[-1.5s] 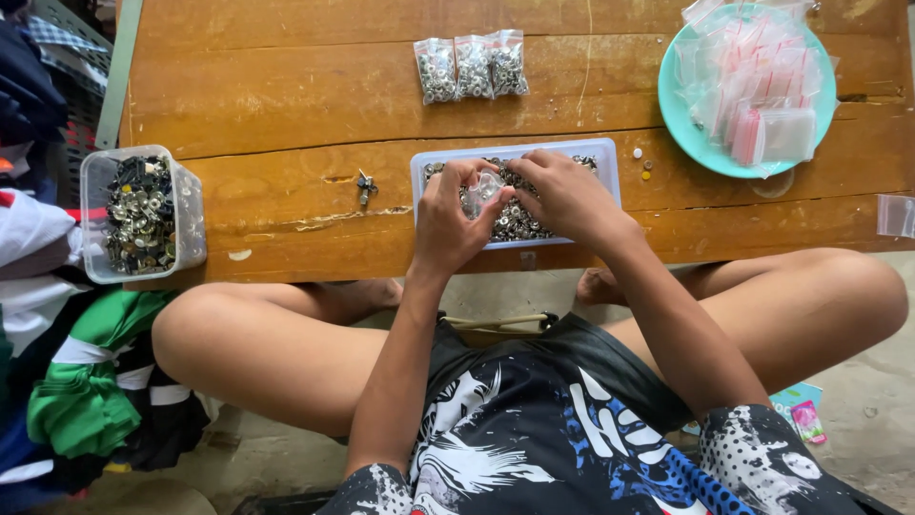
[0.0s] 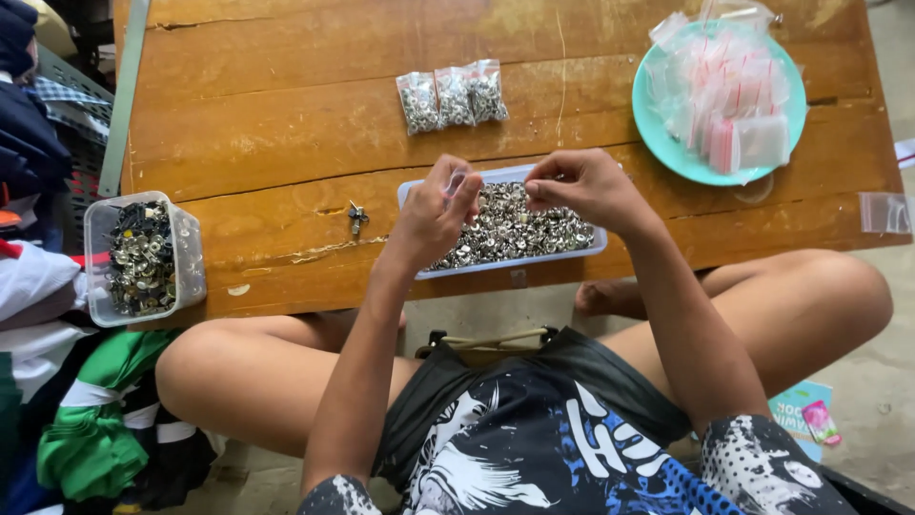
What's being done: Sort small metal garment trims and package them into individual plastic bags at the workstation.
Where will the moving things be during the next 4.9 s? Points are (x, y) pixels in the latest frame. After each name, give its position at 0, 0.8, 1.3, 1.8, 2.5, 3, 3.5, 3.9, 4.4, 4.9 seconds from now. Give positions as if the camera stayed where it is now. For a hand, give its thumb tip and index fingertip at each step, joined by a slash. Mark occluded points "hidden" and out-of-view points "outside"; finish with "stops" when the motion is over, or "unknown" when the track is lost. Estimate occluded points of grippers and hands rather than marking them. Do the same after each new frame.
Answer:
small clear zip bag of metal trims: (456, 186) (494, 208) (496, 209) (496, 214) (507, 218) (506, 219) (501, 216) stops
left hand: (481, 181)/(478, 188) (500, 202)/(485, 195) (527, 224)/(498, 192) (519, 224)/(493, 206) (508, 243)/(501, 208) (515, 243)/(510, 191) (514, 232)/(503, 199) (514, 232)/(504, 199) (514, 224)/(495, 198) (516, 224)/(498, 199)
right hand: (526, 189)/(525, 177) (544, 195)/(508, 176) (551, 192)/(520, 174) (535, 201)/(510, 187) (518, 213)/(516, 204) (518, 218)/(515, 211) (515, 217)/(512, 208) (548, 195)/(521, 185) (534, 195)/(514, 182) (518, 200)/(513, 187)

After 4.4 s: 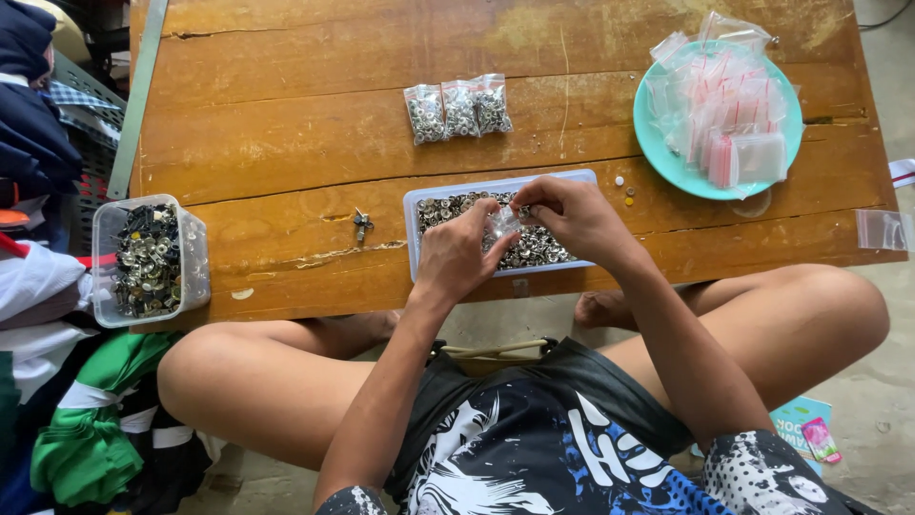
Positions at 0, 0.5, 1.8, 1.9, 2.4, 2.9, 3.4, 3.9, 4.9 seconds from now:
small clear zip bag of metal trims: (503, 222) (503, 223) (478, 206) (479, 207) (482, 209) (492, 214) stops
pinch of silver metal trims: hidden hidden hidden hidden hidden (540, 188) (516, 201) hidden hidden
left hand: (515, 237)/(497, 211) (518, 237)/(500, 213) (494, 213)/(484, 185) (509, 224)/(486, 184) (509, 218)/(498, 199) (510, 226)/(495, 200) (515, 230)/(505, 205) (512, 227)/(503, 190) (512, 226)/(502, 192)
right hand: (535, 209)/(515, 196) (520, 214)/(514, 200) (529, 209)/(520, 204) (528, 210)/(519, 203) (528, 205)/(522, 196) (558, 190)/(536, 169) (528, 203)/(511, 181) (534, 195)/(529, 176) (528, 203)/(519, 194)

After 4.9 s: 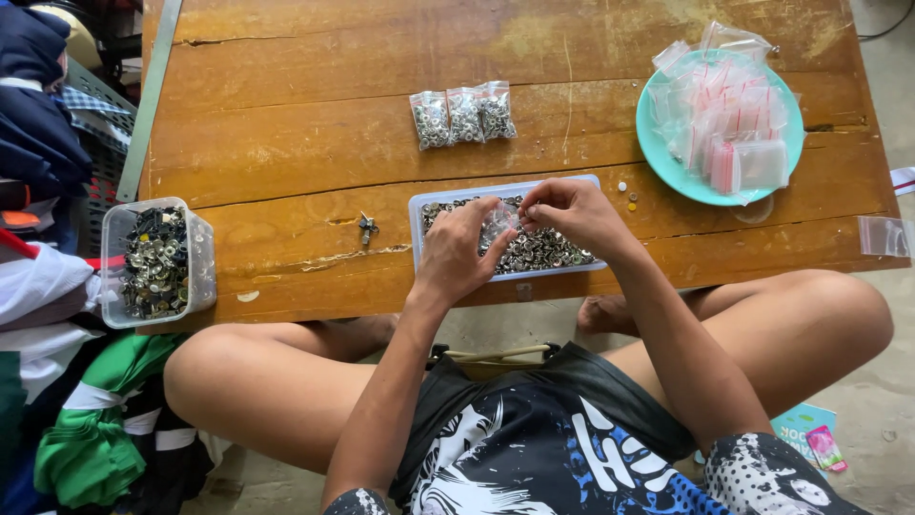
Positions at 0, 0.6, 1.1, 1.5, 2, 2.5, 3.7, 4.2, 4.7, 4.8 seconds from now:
left hand: (514, 232)/(503, 199) (514, 235)/(505, 201) (514, 237)/(507, 199) (508, 229)/(504, 201) (510, 241)/(506, 201) (498, 245)/(508, 217) (511, 242)/(515, 230) (515, 236)/(515, 233) (515, 234)/(509, 231) (520, 236)/(507, 234)
right hand: (529, 211)/(520, 201) (542, 209)/(516, 196) (521, 218)/(512, 198) (518, 219)/(510, 203) (502, 247)/(485, 226) (512, 234)/(504, 231) (513, 230)/(495, 217) stops

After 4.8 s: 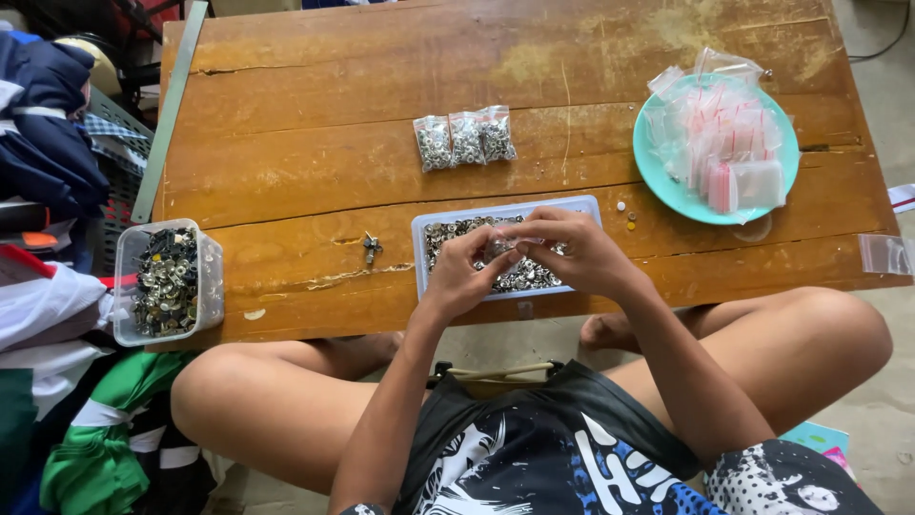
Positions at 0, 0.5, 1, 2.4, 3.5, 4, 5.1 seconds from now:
left hand: (524, 258)/(511, 256) (527, 257)/(506, 239) (518, 245)/(506, 241) (517, 259)/(504, 237) (517, 264)/(507, 237) (514, 250)/(506, 233) (505, 237)/(506, 225)
right hand: (519, 247)/(500, 233) (514, 237)/(494, 225) (513, 249)/(512, 231) (548, 232)/(521, 216) (533, 236)/(513, 228) (539, 229)/(528, 218) (533, 239)/(525, 232)

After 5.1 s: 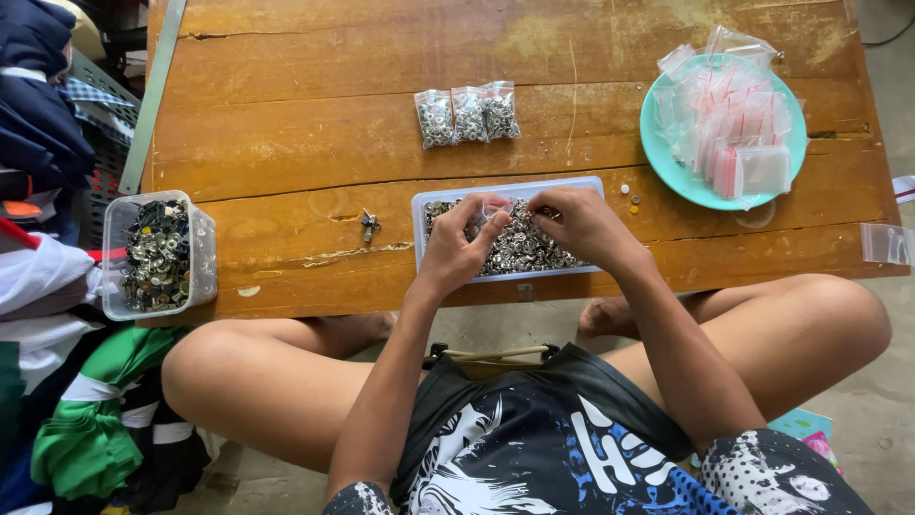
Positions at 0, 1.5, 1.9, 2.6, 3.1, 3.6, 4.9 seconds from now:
small clear zip bag of metal trims: (486, 213) (513, 218) (508, 216) (504, 218) (502, 214) (490, 217) (509, 226)
left hand: (508, 217)/(510, 204) (522, 228)/(516, 205) (522, 228)/(518, 205) (520, 225)/(517, 198) (516, 220)/(516, 207) (523, 230)/(495, 192) (528, 241)/(513, 218)
right hand: (535, 220)/(528, 213) (535, 211)/(526, 192) (530, 201)/(523, 188) (539, 195)/(528, 192) (541, 193)/(529, 192) (513, 230)/(510, 223) (538, 206)/(515, 198)

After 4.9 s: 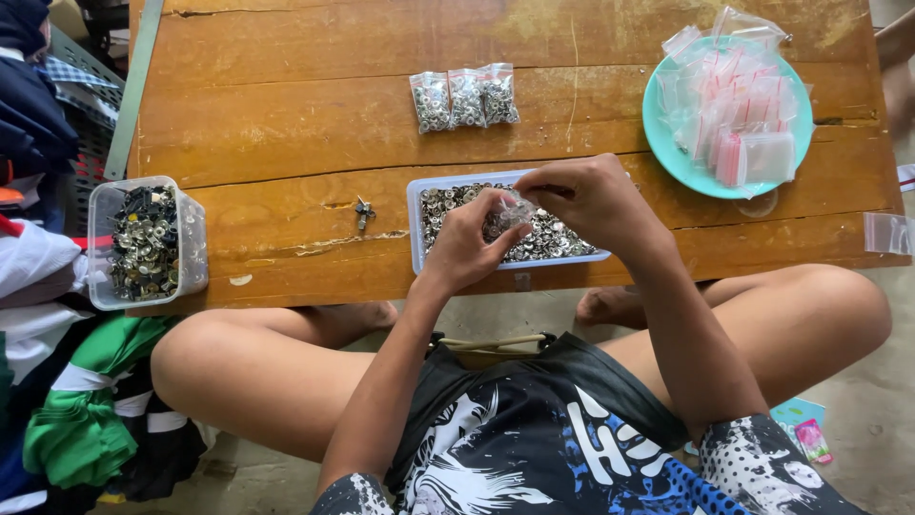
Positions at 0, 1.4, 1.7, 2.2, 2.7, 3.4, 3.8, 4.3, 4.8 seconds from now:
clear plastic tub of mixed dark trims: (146, 243) (146, 243) (146, 243) (133, 246) (156, 222) (281, 118) (320, 104) (323, 99) (330, 97)
left hand: (528, 231)/(514, 207) (520, 229)/(504, 199) (345, 161)/(336, 156) (178, 221)/(167, 207) (200, 187)/(202, 188) (306, 84)/(321, 81) (357, 87)/(364, 76) (392, 72)/(376, 71) (524, 228)/(517, 165)
right hand: (539, 195)/(516, 187) (523, 215)/(510, 211) (525, 219)/(513, 217) (518, 223)/(517, 217) (519, 224)/(517, 216) (521, 221)/(521, 216) (523, 222)/(522, 214) (524, 222)/(522, 215) (529, 209)/(512, 205)

